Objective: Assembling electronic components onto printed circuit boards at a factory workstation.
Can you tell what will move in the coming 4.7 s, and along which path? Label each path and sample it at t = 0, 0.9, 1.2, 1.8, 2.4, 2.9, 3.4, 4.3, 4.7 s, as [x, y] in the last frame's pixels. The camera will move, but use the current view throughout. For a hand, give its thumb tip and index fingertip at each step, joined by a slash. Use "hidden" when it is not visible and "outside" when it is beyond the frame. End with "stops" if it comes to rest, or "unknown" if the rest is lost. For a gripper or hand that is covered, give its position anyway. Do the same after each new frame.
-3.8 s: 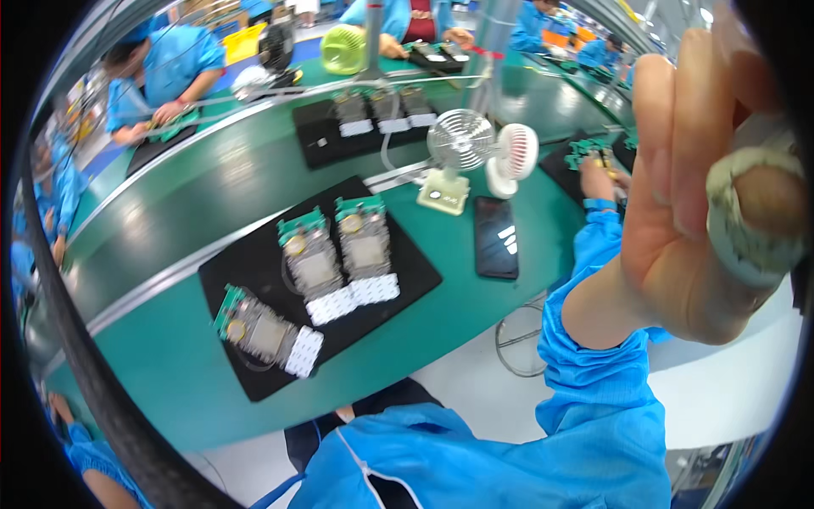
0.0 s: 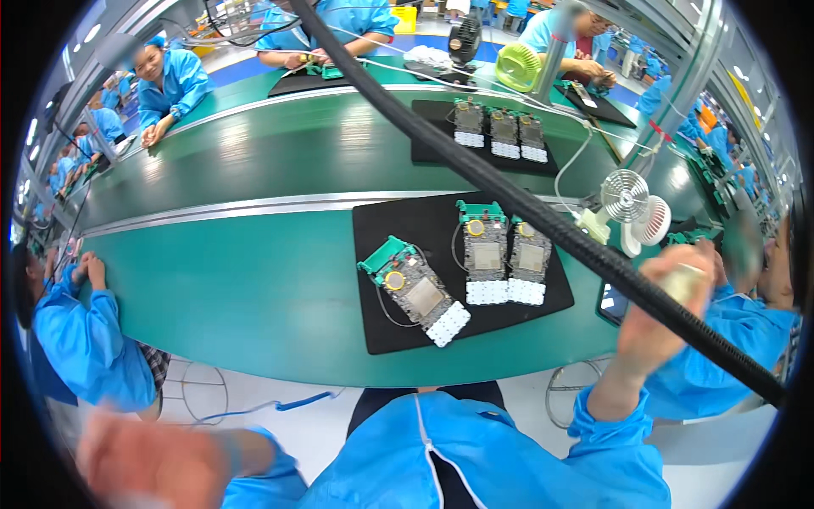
circuit board with green bracket and white keypad: [417, 293] [421, 282] [405, 281] [425, 292] [422, 290] [425, 282] [445, 294] [429, 303] [429, 302]
right hand: [654, 296]/[664, 261] [426, 295]/[422, 277] [415, 286]/[411, 266] [418, 278]/[409, 268] [425, 301]/[413, 283] [438, 313]/[430, 298] [436, 287]/[431, 272] [435, 340]/[427, 324] [432, 340]/[426, 323]

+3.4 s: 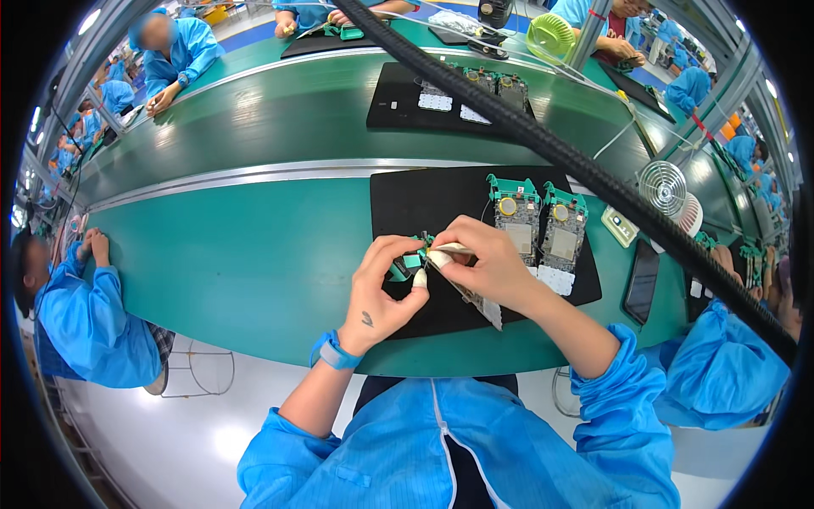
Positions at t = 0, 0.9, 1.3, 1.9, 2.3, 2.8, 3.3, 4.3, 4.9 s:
circuit board with green bracket and white keypad: [454, 276] [434, 285] [435, 283] [435, 285] [445, 290] stops
left hand: [418, 284]/[421, 247] [409, 317]/[397, 279] [407, 319]/[396, 280] [409, 320]/[397, 282] [416, 320]/[399, 281] unknown
right hand: [443, 268]/[437, 250] [438, 330]/[429, 312] [435, 330]/[428, 311] [432, 330]/[427, 311] [434, 339]/[436, 315] [427, 335]/[436, 314] [431, 332]/[436, 312] [440, 331]/[450, 307] [445, 333]/[452, 312]

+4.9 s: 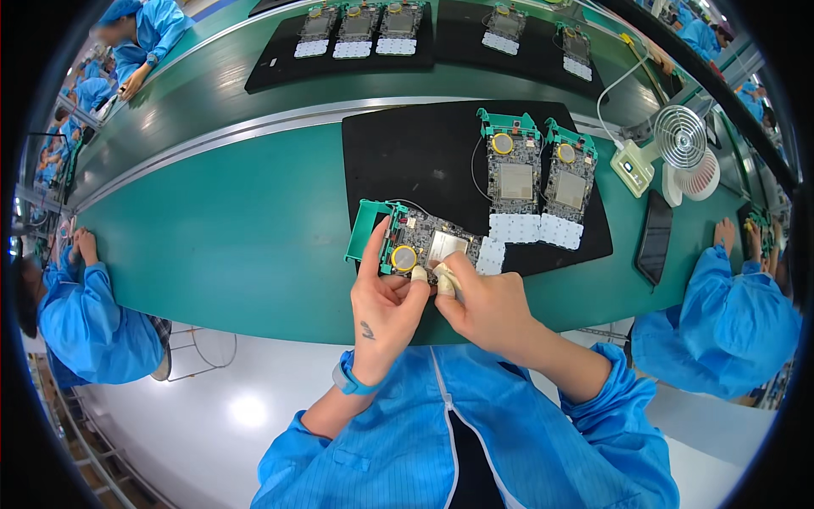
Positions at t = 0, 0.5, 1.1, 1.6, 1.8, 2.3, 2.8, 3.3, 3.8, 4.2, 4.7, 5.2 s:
circuit board with green bracket and white keypad: [432, 243] [419, 228] [423, 227] [436, 245] [434, 236] [429, 242] [419, 240] [420, 239] [401, 207] [418, 200] [491, 174] [524, 157]
circuit board with green bracket and white keypad: [513, 178] [513, 178] [513, 178] [513, 178] [513, 178] [513, 178] [513, 178] [513, 178] [515, 164] [510, 167] [475, 180] [458, 201]
left hand: [420, 276]/[383, 220] [413, 255]/[379, 198] [409, 258]/[379, 198] [385, 249]/[377, 193] [400, 245]/[407, 209] [404, 235]/[410, 207] [406, 233]/[409, 218] [403, 243]/[411, 222] [363, 217]/[340, 171] [411, 222]/[386, 176] [412, 187]/[410, 162] [462, 249]/[458, 237]
right hand: [436, 297]/[442, 271] [462, 273]/[445, 252] [455, 289]/[444, 277] [471, 229]/[459, 201] [457, 229]/[444, 204] [431, 232]/[430, 208] [429, 249]/[436, 224] [425, 255]/[436, 234] [498, 188]/[502, 174] [528, 161]/[533, 148] [501, 172]/[501, 161] [494, 238]/[501, 216]

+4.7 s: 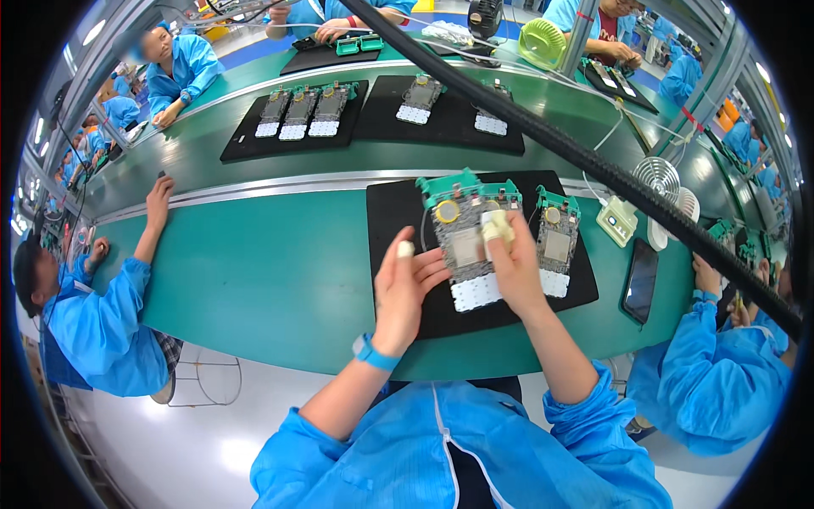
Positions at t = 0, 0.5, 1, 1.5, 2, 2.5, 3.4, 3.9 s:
circuit board with green bracket and white keypad: [490, 235] [520, 218] stops
circuit board with green bracket and white keypad: [463, 242] [451, 259] [469, 235] [525, 211] [535, 197] [527, 214] [515, 213] [506, 200]
left hand: [412, 248]/[411, 226] [455, 302]/[451, 292] [471, 270]/[461, 274] [482, 211]/[485, 186] [504, 216]/[500, 185] [495, 225]/[494, 197] [485, 215]/[483, 193] [471, 208]/[476, 186]
right hand: [486, 234]/[486, 225] [482, 292]/[489, 272] [481, 282]/[490, 264] [545, 236]/[542, 231] [523, 218]/[525, 202] [511, 217]/[504, 209] [503, 221]/[496, 205] [505, 236]/[499, 218]

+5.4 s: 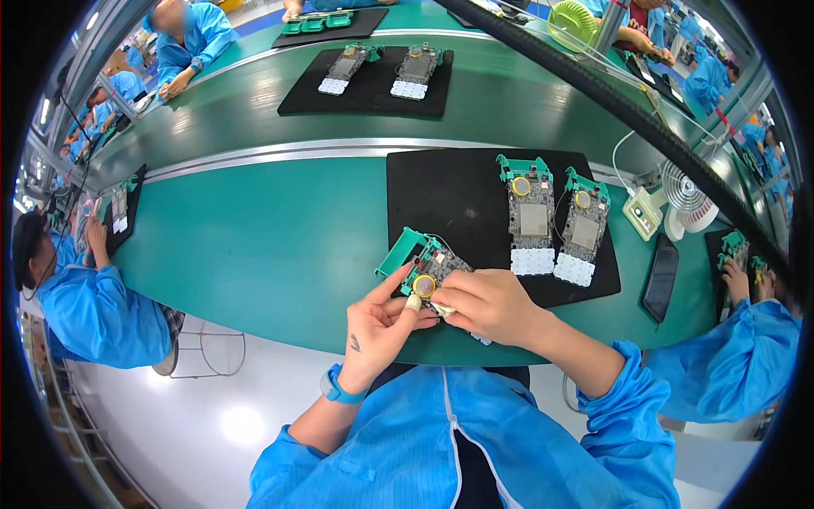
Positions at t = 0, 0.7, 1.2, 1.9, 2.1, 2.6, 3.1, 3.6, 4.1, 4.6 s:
circuit board with green bracket and white keypad: [444, 272] [430, 267] [441, 264] [435, 266] [432, 269] [427, 269] [427, 268] [431, 266] [434, 266] [419, 266]
left hand: [415, 303]/[409, 262] [412, 299]/[404, 260] [413, 294]/[397, 255] [404, 295]/[391, 257] [400, 296]/[389, 256] [398, 295]/[386, 256] [404, 295]/[385, 253] [417, 296]/[392, 244] [418, 296]/[395, 244] [412, 291]/[388, 237]
right hand: [448, 316]/[439, 299] [440, 298]/[447, 272] [421, 306]/[430, 284] [412, 306]/[423, 287] [404, 309]/[414, 289] [429, 316]/[419, 291] [436, 314]/[432, 292] [428, 313]/[439, 286] [436, 314]/[440, 293] [445, 302]/[441, 278]

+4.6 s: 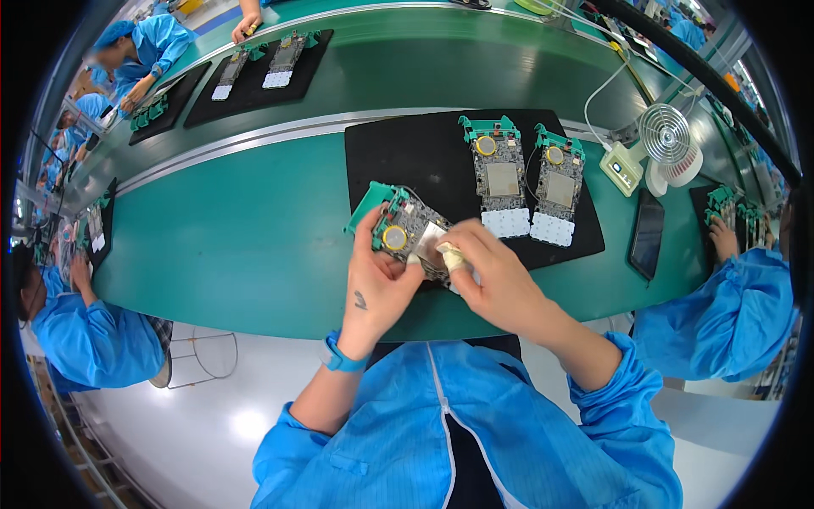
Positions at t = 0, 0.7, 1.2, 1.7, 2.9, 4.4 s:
circuit board with green bracket and white keypad: [418, 233] [412, 231] [423, 249] [420, 244] [426, 236] [448, 209]
circuit board with green bracket and white keypad: [558, 187] [558, 187] [558, 187] [558, 187] [558, 187] [507, 161]
left hand: [414, 261]/[381, 206] [401, 257]/[378, 199] [371, 250]/[353, 193] [394, 230]/[400, 204] [405, 231]/[408, 214] [430, 222]/[401, 177]
right hand: [451, 269]/[444, 243] [437, 296]/[429, 286] [461, 225]/[446, 206] [432, 227]/[425, 205] [417, 246]/[429, 221] [525, 158]/[531, 146]

